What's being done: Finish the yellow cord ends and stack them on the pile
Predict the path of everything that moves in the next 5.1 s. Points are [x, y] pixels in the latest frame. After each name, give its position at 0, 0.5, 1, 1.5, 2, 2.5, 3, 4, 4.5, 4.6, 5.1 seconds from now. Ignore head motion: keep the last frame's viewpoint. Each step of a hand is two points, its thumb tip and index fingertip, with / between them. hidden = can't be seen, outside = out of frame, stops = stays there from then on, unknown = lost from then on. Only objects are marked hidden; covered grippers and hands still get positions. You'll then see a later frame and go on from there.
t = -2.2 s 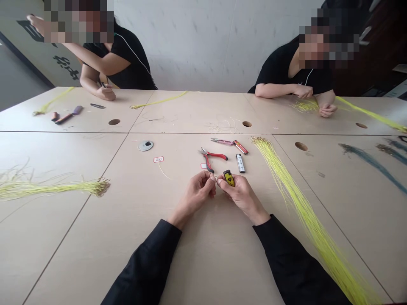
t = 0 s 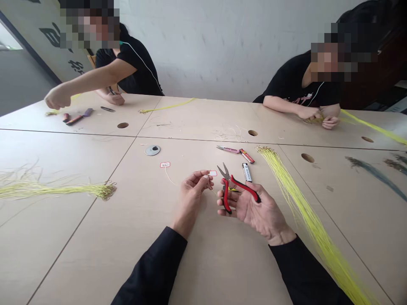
red-handled pliers: [233, 185] [234, 189] [239, 184] [239, 184] [239, 184] [232, 193] [229, 195] [235, 193] [230, 196] stops
single yellow cord: [206, 177] [207, 181] [225, 193] [225, 194] [225, 192] [215, 180] [214, 178] [210, 177] [203, 174] stops
left hand: [210, 176]/[209, 174] [213, 181]/[213, 176] [231, 196]/[228, 190] [230, 195]/[229, 190] [231, 191]/[228, 197] [220, 179]/[219, 187] [219, 177]/[217, 186] [212, 177]/[211, 195] [208, 171]/[201, 189] [209, 171]/[201, 189] [211, 172]/[204, 189]
right hand: [245, 180]/[216, 185] [244, 184]/[227, 186] [234, 189]/[234, 185] [232, 187]/[231, 183] [232, 188]/[231, 183] [238, 184]/[227, 195] [232, 187]/[224, 198] [235, 183]/[228, 196] [229, 186]/[225, 199] stops

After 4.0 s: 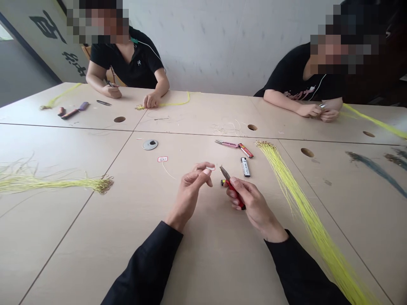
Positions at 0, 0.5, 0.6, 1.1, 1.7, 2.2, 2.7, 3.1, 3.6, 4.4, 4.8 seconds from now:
red-handled pliers: [231, 186] [226, 189] [226, 189] [228, 187] [228, 187] [227, 184] [226, 189] [229, 188] [229, 180] [241, 187] [241, 182]
left hand: [209, 170]/[208, 188] [205, 164]/[198, 182] [206, 165]/[198, 182] [208, 165]/[201, 183] [211, 167]/[204, 184] [214, 173]/[215, 171] [215, 172]/[214, 183] [212, 172]/[212, 181] stops
right hand: [232, 177]/[226, 190] [226, 180]/[222, 193] [226, 179]/[222, 192] [227, 179]/[223, 191] [226, 179]/[223, 191] [228, 177]/[225, 191] [226, 180]/[221, 194] [231, 182]/[222, 193] [225, 182]/[223, 180] [263, 168]/[236, 195] [247, 173]/[235, 185]

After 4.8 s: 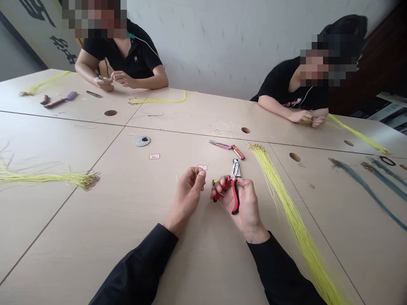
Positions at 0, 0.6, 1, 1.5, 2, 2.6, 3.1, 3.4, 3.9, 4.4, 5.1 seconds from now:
red-handled pliers: [231, 183] [228, 174] [238, 173] [241, 178] [220, 184] stops
single yellow cord: [202, 171] [200, 171] [202, 172] [203, 172] [206, 174] stops
left hand: [204, 170]/[204, 179] [204, 170]/[203, 179] [207, 172]/[205, 180] [207, 171]/[206, 181] [212, 176]/[210, 185] stops
right hand: [237, 173]/[226, 185] [232, 175]/[233, 177] [238, 171]/[234, 165] [248, 169]/[234, 166] [222, 183]/[218, 194] [221, 184]/[224, 197] [221, 185]/[223, 197] [221, 184]/[222, 196] [220, 184]/[220, 195] stops

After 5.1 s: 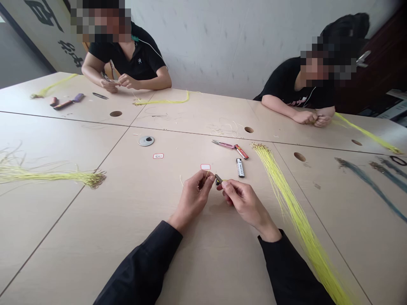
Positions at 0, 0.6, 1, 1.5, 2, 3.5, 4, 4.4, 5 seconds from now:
red-handled pliers: [221, 183] [221, 183] [232, 188] [227, 192] [223, 194] [225, 195] [209, 157] stops
single yellow cord: [210, 175] [210, 176] [211, 179] [196, 168] [197, 167] [203, 172] [196, 168] [202, 172] [218, 177]
left hand: [214, 177]/[213, 185] [215, 178]/[213, 187] [216, 176]/[205, 193] [199, 166]/[195, 186] [200, 163]/[190, 181] [207, 171]/[206, 180] [202, 166]/[201, 178] [207, 169]/[208, 181] [216, 178]/[217, 178]
right hand: [223, 182]/[220, 194] [223, 182]/[221, 194] [232, 175]/[224, 189] [225, 178]/[219, 191] [220, 179]/[216, 194] [222, 179]/[217, 194] [207, 158]/[206, 159] [209, 168]/[206, 171] [225, 175]/[224, 179]

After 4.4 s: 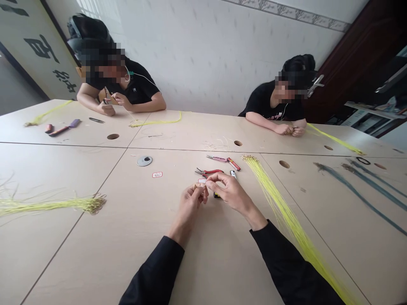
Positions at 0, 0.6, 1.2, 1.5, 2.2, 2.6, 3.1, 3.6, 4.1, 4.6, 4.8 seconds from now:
yellow lighter: [218, 196] [218, 196] [226, 193] [230, 188] [230, 184] stops
white lighter: [233, 175] [233, 175] [233, 175] [233, 175] [233, 175] [237, 177] [232, 187] [229, 186] [228, 190] stops
single yellow cord: [202, 186] [217, 190] [201, 185] [183, 181] [196, 183] [206, 187] [214, 190] stops
left hand: [207, 184]/[208, 195] [215, 191]/[216, 191] [204, 184]/[204, 189] [185, 181]/[187, 186] [198, 181]/[199, 187] [209, 187]/[208, 191] [215, 191]/[214, 194] stops
right hand: [208, 183]/[206, 185] [223, 188]/[223, 191] [226, 195]/[224, 191] [229, 190]/[231, 191] [232, 174]/[230, 171] [233, 180]/[236, 177] [219, 188]/[217, 191] [223, 184]/[219, 190] [216, 190]/[215, 192] stops

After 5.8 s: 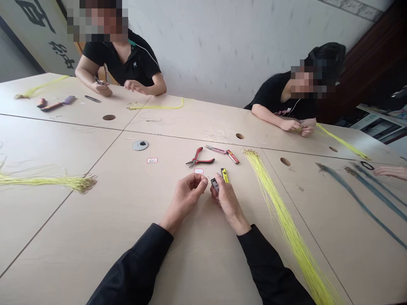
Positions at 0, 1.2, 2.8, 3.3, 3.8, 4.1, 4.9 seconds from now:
white lighter: [216, 186] [219, 179] hidden [352, 178] [266, 144] [255, 153] [247, 149]
single yellow cord: [205, 179] [203, 178] [195, 174] stops
left hand: [208, 179]/[207, 184] [207, 180]/[205, 185] [198, 175]/[200, 174] stops
right hand: [216, 173]/[218, 195] [217, 174]/[214, 186] unknown

